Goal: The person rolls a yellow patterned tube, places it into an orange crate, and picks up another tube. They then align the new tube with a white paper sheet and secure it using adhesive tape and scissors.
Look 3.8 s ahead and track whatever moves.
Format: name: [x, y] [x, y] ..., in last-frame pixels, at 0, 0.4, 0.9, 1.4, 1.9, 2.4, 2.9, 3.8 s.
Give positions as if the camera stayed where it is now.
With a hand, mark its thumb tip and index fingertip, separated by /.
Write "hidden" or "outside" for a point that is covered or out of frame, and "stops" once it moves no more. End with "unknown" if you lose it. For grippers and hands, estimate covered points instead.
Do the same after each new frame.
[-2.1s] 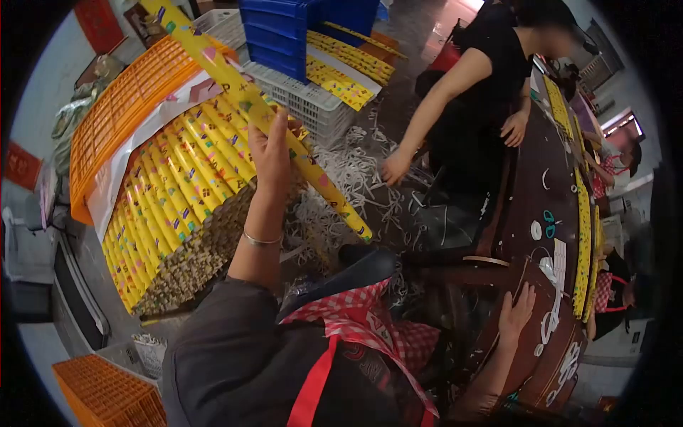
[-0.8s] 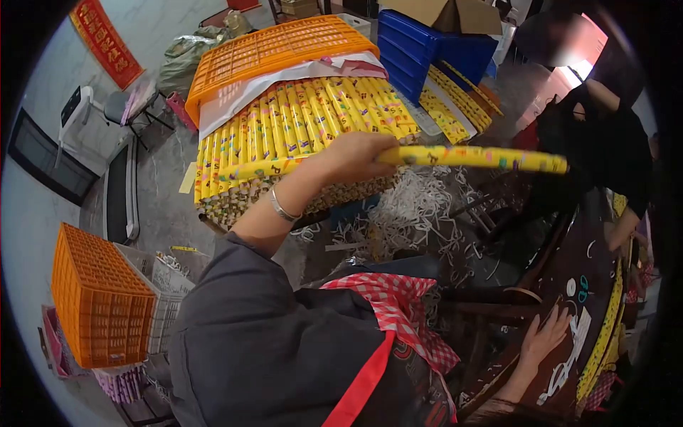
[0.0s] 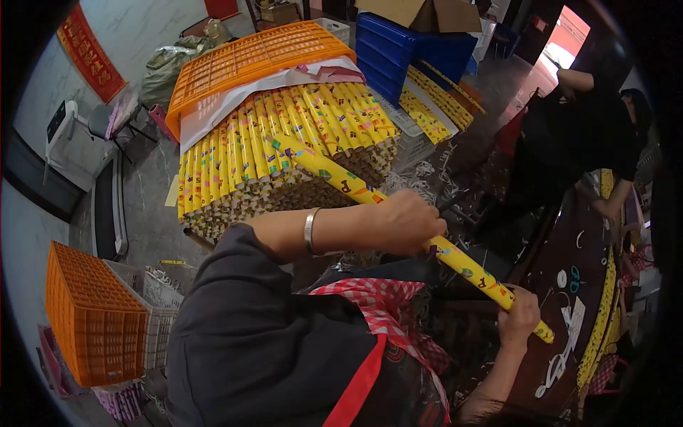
yellow patterned paper tube: [418, 227] [419, 225] [419, 226] [427, 233] [440, 242] [429, 230] [439, 234] [458, 253]
left hand: [419, 250]/[423, 233] [359, 208]/[363, 177] [328, 169]/[335, 158] [355, 183]/[350, 175] [395, 210]/[386, 197] [350, 180]/[355, 171] [365, 188]/[362, 174] [392, 217]/[396, 202]
right hand: [507, 302]/[513, 291] [526, 309]/[530, 298] [527, 310]/[532, 299] [515, 309]/[527, 301] [516, 308]/[529, 300] [522, 309]/[533, 301] [529, 312]/[539, 304] [547, 305]/[557, 306]

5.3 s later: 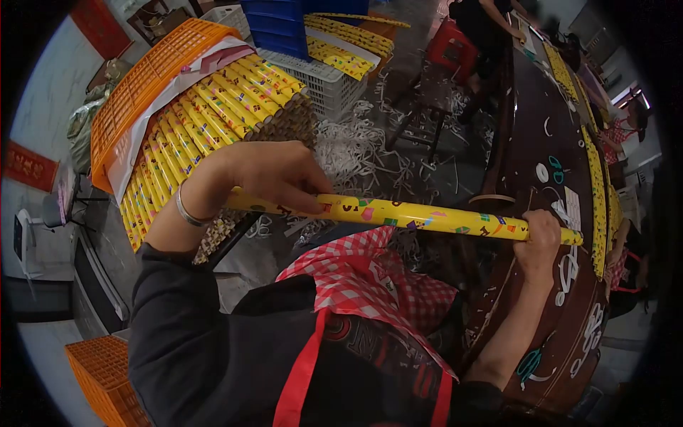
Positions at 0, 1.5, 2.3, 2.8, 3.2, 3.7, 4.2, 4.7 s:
yellow patterned paper tube: [397, 215] [388, 217] [430, 212] [470, 214] [461, 212] [489, 219] [345, 31] [357, 61]
left hand: [321, 208]/[328, 202] [313, 211]/[325, 205] [324, 198]/[313, 205] [318, 204]/[317, 200] [291, 203]/[293, 197] [442, 248]/[437, 236] outside [350, 41]/[332, 20]

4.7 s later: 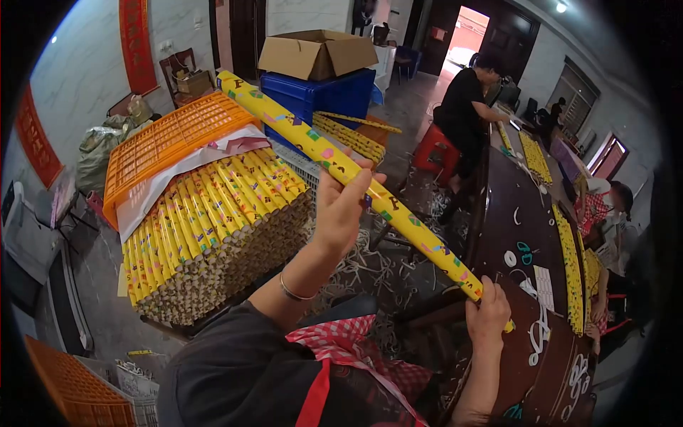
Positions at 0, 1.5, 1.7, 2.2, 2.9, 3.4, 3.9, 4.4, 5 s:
yellow patterned paper tube: [361, 181] [358, 210] [358, 213] [355, 217] [373, 231] [386, 238] [358, 217] [312, 208] [361, 225]
left hand: [361, 171]/[349, 149] [305, 178]/[318, 169] [305, 182]/[317, 174] [301, 182]/[315, 179] [291, 180]/[307, 169] [286, 168]/[293, 160] [240, 158]/[277, 139] [193, 159]/[244, 150] [224, 145]/[265, 158]
right hand: [472, 299]/[485, 276] [488, 304]/[498, 288] [489, 304]/[498, 288] [487, 305]/[497, 289] [482, 308]/[488, 293] [483, 307]/[490, 290] [480, 308]/[487, 294] [454, 313]/[459, 299] [469, 305]/[480, 292]

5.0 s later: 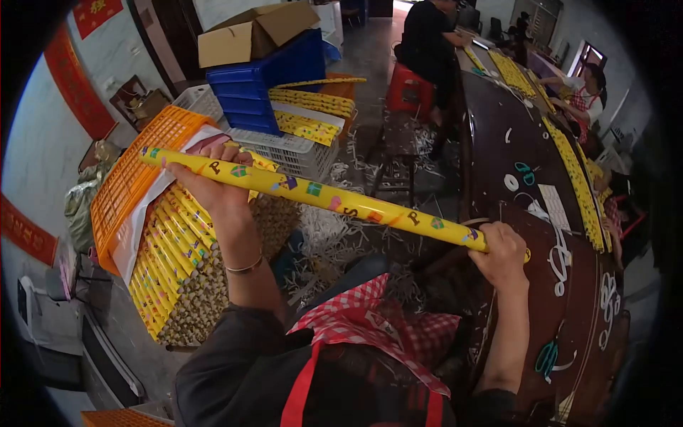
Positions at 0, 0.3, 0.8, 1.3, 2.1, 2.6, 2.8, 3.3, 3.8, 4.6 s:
yellow patterned paper tube: [320, 195] [319, 205] [297, 215] [258, 204] [308, 235] [306, 246] [304, 251] [304, 252] [311, 243] [319, 227]
left hand: [163, 164]/[204, 160] [189, 179]/[232, 167] [222, 190]/[248, 192] [218, 184]/[242, 191] [179, 188]/[202, 195] [142, 216]/[165, 209] [133, 226]/[156, 215] [135, 226]/[157, 215] [143, 213]/[167, 207] [203, 174]/[230, 191]
right hand: [474, 248]/[482, 232] [472, 254]/[483, 243] [459, 260]/[467, 247] [437, 265]/[444, 251] [422, 283]/[430, 264] [430, 286]/[439, 270] [434, 284]/[436, 275] [438, 283]/[440, 276] [436, 279]/[442, 271] [415, 281]/[437, 244]

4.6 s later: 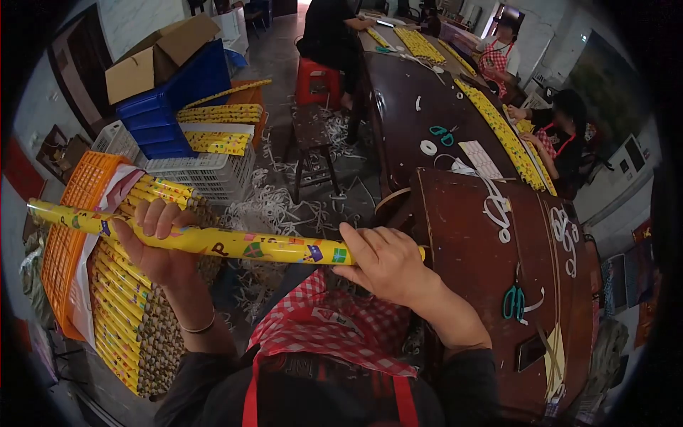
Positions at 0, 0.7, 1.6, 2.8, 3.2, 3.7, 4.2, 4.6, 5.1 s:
yellow patterned paper tube: [222, 243] [183, 229] [184, 214] [181, 184] [163, 234] [137, 344] [134, 368] [132, 360] [118, 328]
left hand: [113, 220]/[138, 230] [144, 217]/[169, 217] [221, 241]/[242, 227] [242, 206]/[241, 209] [179, 298]/[176, 301] [172, 390]/[171, 398] [139, 366]/[144, 379] [130, 352]/[135, 364] [103, 306]/[104, 319]
right hand: [338, 271]/[345, 229] [334, 264]/[350, 243] [319, 294]/[328, 260] [331, 282]/[341, 257] [352, 248]/[358, 236] [353, 248]/[360, 239] [360, 242]/[366, 235] [363, 243]/[370, 238] [374, 237]/[380, 232]

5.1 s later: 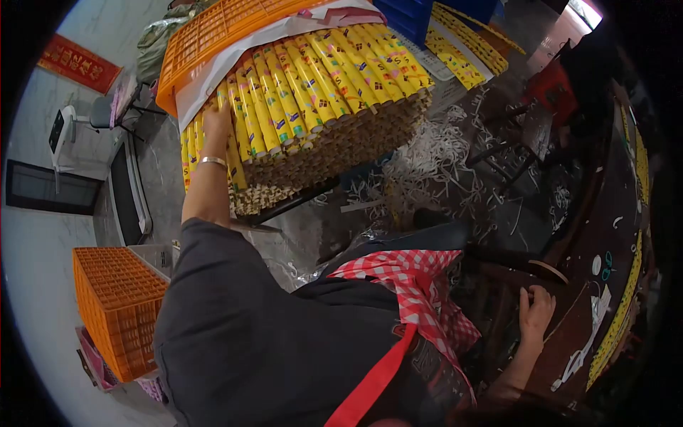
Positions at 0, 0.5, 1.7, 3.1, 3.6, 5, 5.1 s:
yellow patterned sheet with white back: [452, 59] [452, 59] [452, 59] [519, 121] [622, 301] outside outside
left hand: [229, 101]/[216, 112] [226, 94]/[214, 93] [482, 112]/[480, 113] [501, 186]/[499, 182] [480, 334]/[490, 332] [530, 325]/[548, 326] [549, 312]/[562, 318]
right hand: [525, 291]/[529, 292] [536, 307]/[542, 306] [574, 288]/[584, 285] [552, 319]/[570, 319] [606, 335]/[604, 321] outside outside

